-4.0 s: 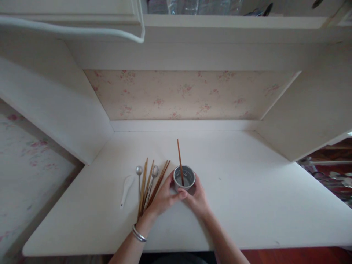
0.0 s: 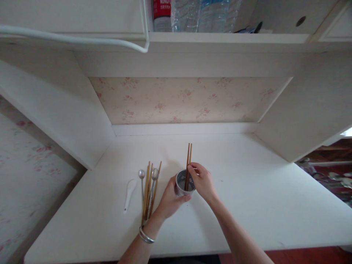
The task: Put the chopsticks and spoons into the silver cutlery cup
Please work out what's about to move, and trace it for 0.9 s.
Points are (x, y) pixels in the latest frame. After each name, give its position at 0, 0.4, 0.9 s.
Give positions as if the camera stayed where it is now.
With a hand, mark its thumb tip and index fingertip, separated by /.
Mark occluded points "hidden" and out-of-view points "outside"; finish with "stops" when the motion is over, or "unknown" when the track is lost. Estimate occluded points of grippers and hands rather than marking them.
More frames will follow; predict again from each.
right hand: (189, 165)/(187, 166) (190, 166)/(188, 165) (181, 192)/(189, 173)

